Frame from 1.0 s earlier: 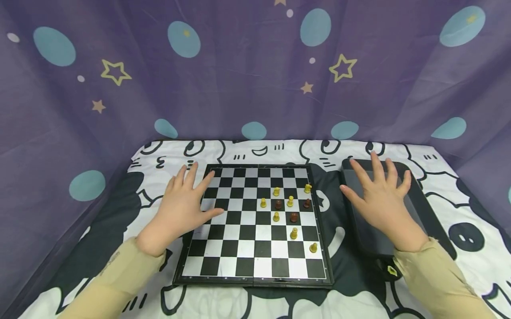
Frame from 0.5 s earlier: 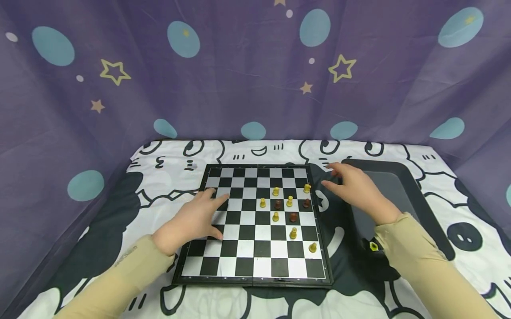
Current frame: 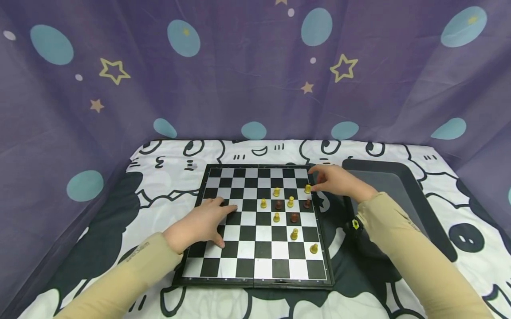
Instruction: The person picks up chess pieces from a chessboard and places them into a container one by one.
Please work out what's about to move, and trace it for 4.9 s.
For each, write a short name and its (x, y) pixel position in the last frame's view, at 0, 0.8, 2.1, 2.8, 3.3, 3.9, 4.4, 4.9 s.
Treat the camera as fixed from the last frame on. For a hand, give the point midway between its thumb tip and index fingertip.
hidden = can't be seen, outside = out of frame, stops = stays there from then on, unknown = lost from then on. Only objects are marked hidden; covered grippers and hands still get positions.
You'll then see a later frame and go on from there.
yellow chess pawn: (307, 190) (307, 189) (312, 181) (342, 170) (359, 176) (355, 183) stops
right hand: (304, 181) (299, 188) (305, 180) (335, 170) (350, 175) (347, 182) (347, 183) (352, 181)

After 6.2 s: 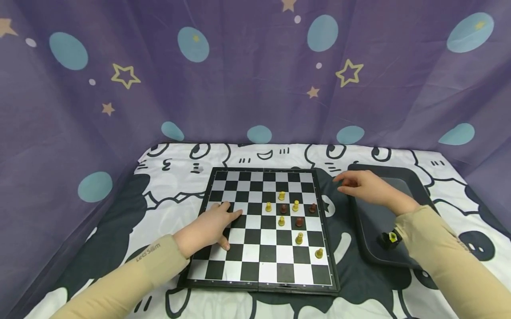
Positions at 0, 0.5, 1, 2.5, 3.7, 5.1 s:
dark brown chess pawn: (312, 208) (312, 208) (312, 208) (311, 207) (319, 193) (369, 183)
right hand: (331, 186) (312, 193) (304, 199) (304, 209) (313, 194) (361, 181)

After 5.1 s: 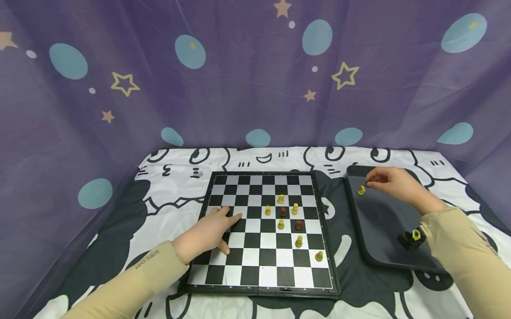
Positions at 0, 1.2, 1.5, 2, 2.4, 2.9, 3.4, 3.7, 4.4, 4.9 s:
right hand: (360, 183) (360, 192) (361, 192) (367, 191) (371, 189) (364, 184) (347, 188) (339, 195) (324, 224) (317, 250)

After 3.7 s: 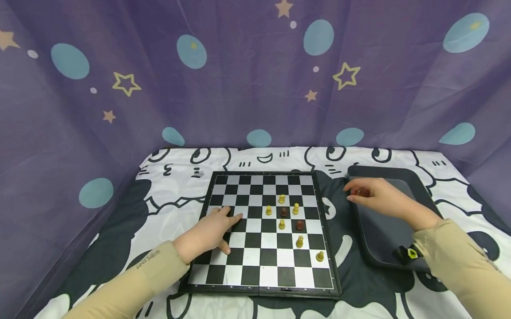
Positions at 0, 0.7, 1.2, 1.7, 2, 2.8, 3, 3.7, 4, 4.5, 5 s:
yellow chess pawn: (319, 256) (319, 256) (319, 256) (319, 256) (319, 256) (319, 256) (319, 255) (324, 240) (328, 228) (340, 213) (354, 199)
right hand: (340, 195) (325, 224) (318, 250) (314, 262) (313, 261) (311, 260) (311, 260) (317, 242) (322, 229) (333, 213) (350, 198)

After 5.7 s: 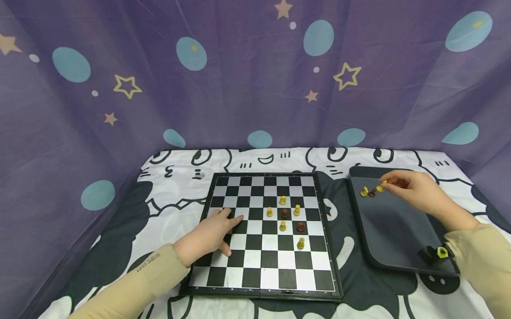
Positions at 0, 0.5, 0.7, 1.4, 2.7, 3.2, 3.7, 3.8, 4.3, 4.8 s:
right hand: (376, 185) (379, 182) (379, 185) (376, 190) (378, 184) (365, 188) (348, 192) (345, 193) (327, 192) (311, 193)

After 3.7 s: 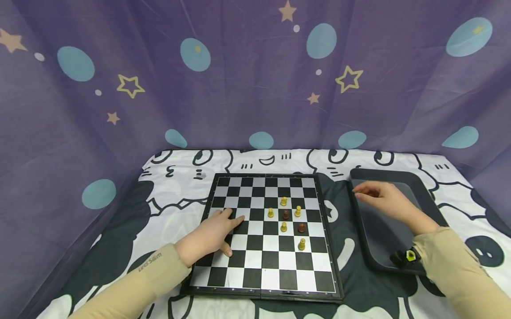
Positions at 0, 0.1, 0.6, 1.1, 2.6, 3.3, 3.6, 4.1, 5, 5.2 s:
yellow chess pawn: (298, 212) (298, 212) (298, 212) (298, 212) (297, 211) (297, 212) (297, 212) (296, 209) (314, 209) (321, 207)
right hand: (349, 193) (346, 194) (328, 193) (312, 194) (291, 210) (290, 211) (289, 211) (289, 208) (306, 207) (314, 205)

